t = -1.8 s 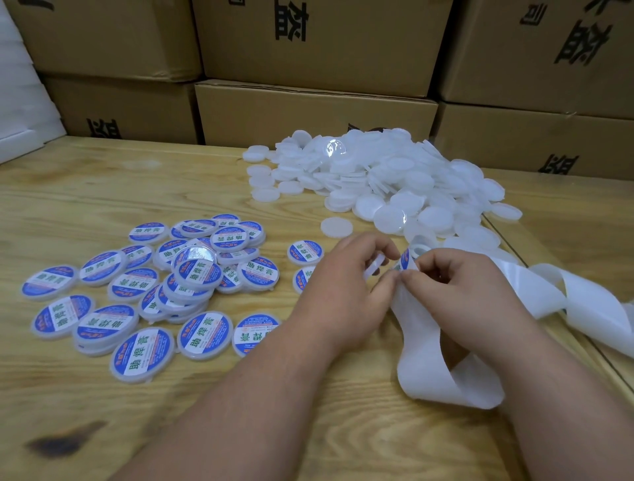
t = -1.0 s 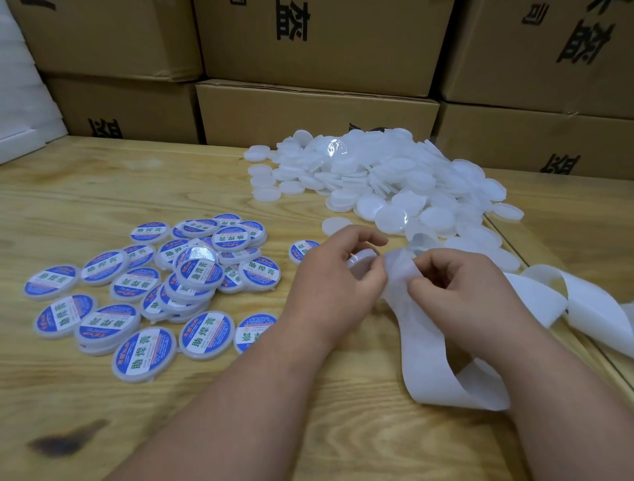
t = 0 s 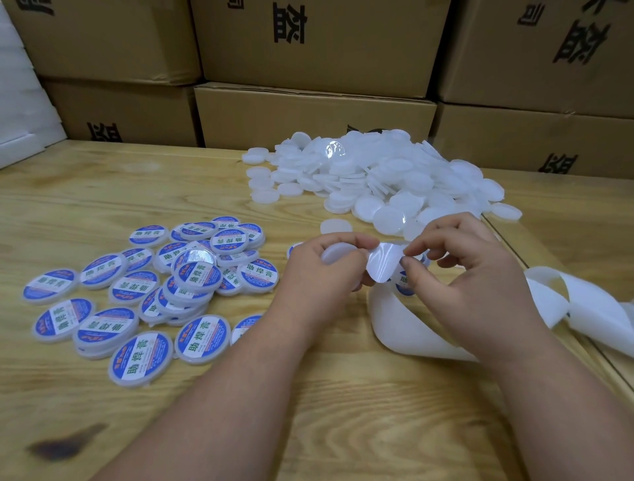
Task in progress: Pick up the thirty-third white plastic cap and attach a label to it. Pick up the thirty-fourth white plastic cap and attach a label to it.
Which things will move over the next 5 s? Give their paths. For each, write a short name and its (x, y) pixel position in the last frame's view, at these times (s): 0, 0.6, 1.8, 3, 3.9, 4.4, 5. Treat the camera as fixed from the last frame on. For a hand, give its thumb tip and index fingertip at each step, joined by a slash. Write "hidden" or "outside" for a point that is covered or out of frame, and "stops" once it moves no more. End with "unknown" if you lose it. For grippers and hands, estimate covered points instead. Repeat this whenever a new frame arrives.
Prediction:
white plastic cap: (337, 254) (355, 258) (371, 260) (342, 247) (299, 266) (278, 275) (278, 275)
round blue label: (384, 261) (402, 228) (372, 260) (343, 247) (299, 264) (278, 273) (278, 273)
label roll with white backing strip: (408, 274) (408, 274) (408, 274) (408, 274) (408, 274) (410, 255) (413, 259)
left hand: (365, 258)/(380, 244) (338, 243)/(361, 231) (370, 255)/(390, 233) (358, 265)/(358, 226) (294, 234)/(279, 228) (406, 292)/(393, 231) (387, 302)/(405, 269)
right hand: (402, 265)/(403, 258) (416, 235)/(439, 230) (391, 257)/(415, 249) (422, 237)/(416, 251) (430, 235)/(425, 245) (408, 247)/(403, 285) (413, 289)/(414, 294)

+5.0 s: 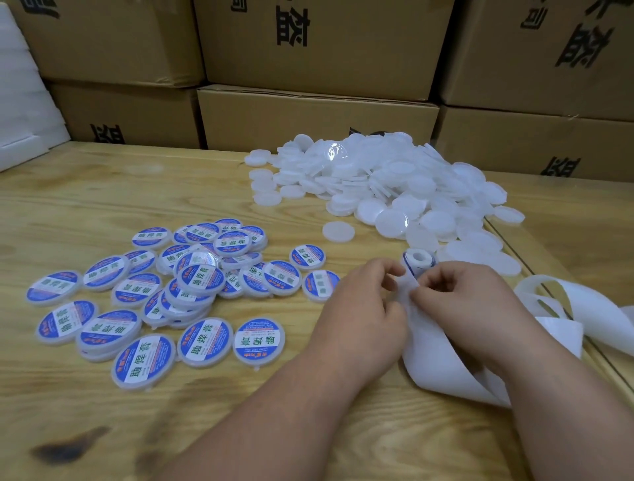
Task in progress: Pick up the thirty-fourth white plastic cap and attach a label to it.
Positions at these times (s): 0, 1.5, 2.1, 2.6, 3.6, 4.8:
white plastic cap: (338, 231) (335, 268) (360, 272) (362, 275) (359, 277) (340, 264)
round blue label: hidden (405, 276) (393, 270) (397, 259) (395, 270) (378, 260)
left hand: (389, 306)/(408, 273) (347, 266)/(351, 237) (398, 279)/(390, 266) (403, 278)/(393, 269) (388, 269)/(393, 270) (364, 248)/(371, 256)
right hand: (416, 293)/(416, 298) (408, 292)/(398, 286) (396, 281)/(395, 288) (400, 273)/(393, 288) (396, 273)/(402, 295) (420, 284)/(401, 279)

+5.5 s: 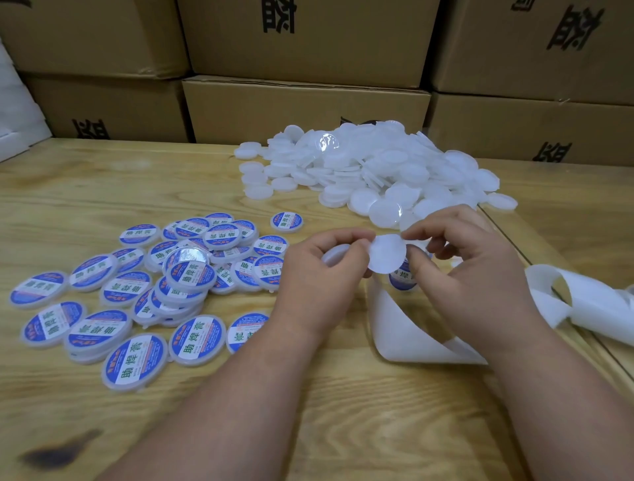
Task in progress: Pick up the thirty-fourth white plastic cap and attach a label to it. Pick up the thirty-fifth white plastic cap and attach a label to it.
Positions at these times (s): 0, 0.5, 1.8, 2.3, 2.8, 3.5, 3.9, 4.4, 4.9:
white plastic cap: (336, 255) (352, 265) (371, 256) (372, 256) (366, 253) (333, 240) (256, 230) (234, 251) (234, 251)
round blue label: (386, 254) (402, 223) (372, 256) (373, 256) (367, 253) (334, 240) (256, 230) (235, 249) (235, 249)
label roll with white backing strip: (403, 274) (403, 274) (403, 274) (403, 274) (403, 274) (404, 264) (403, 264) (403, 264) (418, 250)
left hand: (362, 243)/(375, 237) (331, 236)/(358, 224) (371, 245)/(384, 223) (374, 240)/(386, 224) (382, 251)/(382, 222) (311, 205)/(337, 208) (264, 233)/(236, 212) (321, 240)/(334, 211) (368, 229)/(359, 185)
right hand: (403, 251)/(400, 237) (414, 245)/(417, 249) (394, 254)/(394, 276) (394, 254)/(391, 274) (393, 250)/(388, 269) (423, 243)/(402, 238) (424, 240)/(404, 238) (423, 242)/(407, 255) (431, 237)/(419, 250)

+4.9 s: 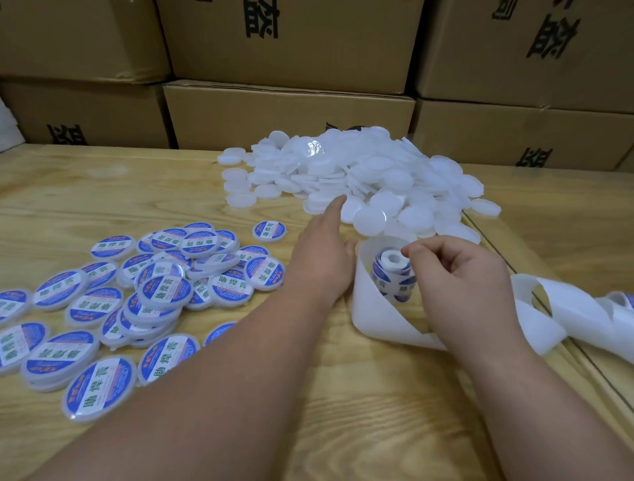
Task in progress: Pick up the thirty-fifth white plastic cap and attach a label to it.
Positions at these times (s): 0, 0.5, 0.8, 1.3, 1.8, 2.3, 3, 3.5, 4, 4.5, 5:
white plastic cap: (352, 209) (352, 209) (354, 207) (319, 260) (321, 265) (341, 282) (342, 282) (339, 279) (337, 281) (340, 287) (287, 253)
round blue label: hidden hidden hidden hidden hidden hidden hidden (368, 279) (374, 271) (378, 280) (328, 246)
label roll with white backing strip: (393, 275) (393, 275) (393, 275) (393, 275) (393, 267) (399, 260) (399, 259) (388, 265) (388, 265) (387, 262) (393, 255)
left hand: (352, 238)/(342, 193) (363, 207)/(342, 188) (362, 214)/(353, 202) (326, 257)/(326, 236) (345, 260)/(350, 231) (369, 282)/(378, 258) (376, 291)/(377, 248) (383, 289)/(372, 251) (378, 278)/(376, 274) (374, 280)/(376, 283) (312, 245)/(319, 225)
right hand: (413, 248)/(400, 262) (416, 244)/(412, 268) (416, 244)/(411, 270) (349, 278)/(368, 289) (372, 309)/(378, 320) (375, 270)/(377, 293) (371, 275)/(375, 297) (372, 292)/(366, 297) (378, 288)/(364, 288) (372, 283)/(372, 293) (390, 290)/(375, 286)

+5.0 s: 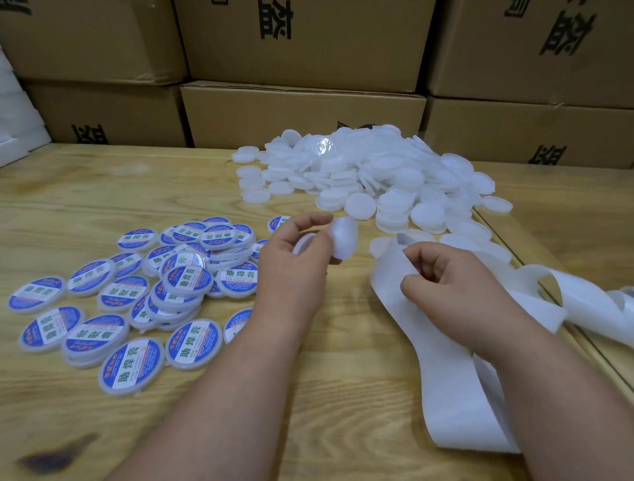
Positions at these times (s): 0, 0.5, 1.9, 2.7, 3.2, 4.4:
white plastic cap: (304, 244) (331, 253) (342, 254) (364, 254) (364, 256) (322, 243)
round blue label: (343, 238) (377, 257) (405, 221) (365, 253) (365, 256) (324, 243)
label roll with white backing strip: (406, 244) (396, 274) stops
left hand: (327, 237)/(334, 218) (360, 249)/(375, 235) (343, 232)/(345, 215) (361, 249)/(379, 219) (366, 235)/(378, 219) (317, 211)/(324, 208)
right hand: (402, 281)/(387, 276) (395, 254)/(391, 241) (422, 234)/(419, 245) (385, 254)/(379, 269) (384, 256)/(379, 270) (418, 234)/(405, 233)

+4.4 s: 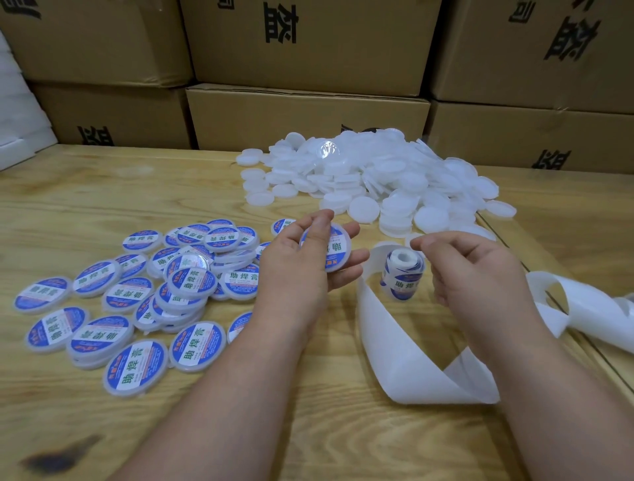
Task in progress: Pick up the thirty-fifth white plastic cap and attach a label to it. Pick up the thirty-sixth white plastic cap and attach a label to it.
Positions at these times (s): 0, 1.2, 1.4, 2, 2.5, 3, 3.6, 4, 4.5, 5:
white plastic cap: (327, 247) (285, 299) stops
white plastic cap: hidden (390, 250) (390, 250) (390, 250) (394, 260) (360, 247) (355, 276) (351, 272) (318, 257) (332, 261)
round blue label: hidden hidden hidden hidden hidden hidden hidden (385, 277) (351, 253) (377, 258)
label roll with white backing strip: (402, 274) (408, 262) (412, 261) (415, 260) (423, 260) (420, 260) (414, 260) (410, 259) (406, 248) (399, 271)
left hand: (321, 215)/(329, 211) (368, 270)/(388, 250) (375, 275)/(395, 262) (374, 254)/(375, 234) (399, 259)/(396, 247) (366, 244)/(383, 232) (383, 275)/(380, 255) (378, 269)/(372, 252) (331, 253)/(344, 242) (354, 257)/(366, 240)
right hand: (422, 239)/(410, 237) (380, 268)/(374, 308) (392, 258)/(395, 304) (416, 289)/(410, 297) (416, 290)/(417, 301) (413, 294)/(406, 298) (376, 294)/(374, 293) (384, 289)/(374, 285) (402, 287)/(383, 273) (404, 266)/(392, 252)

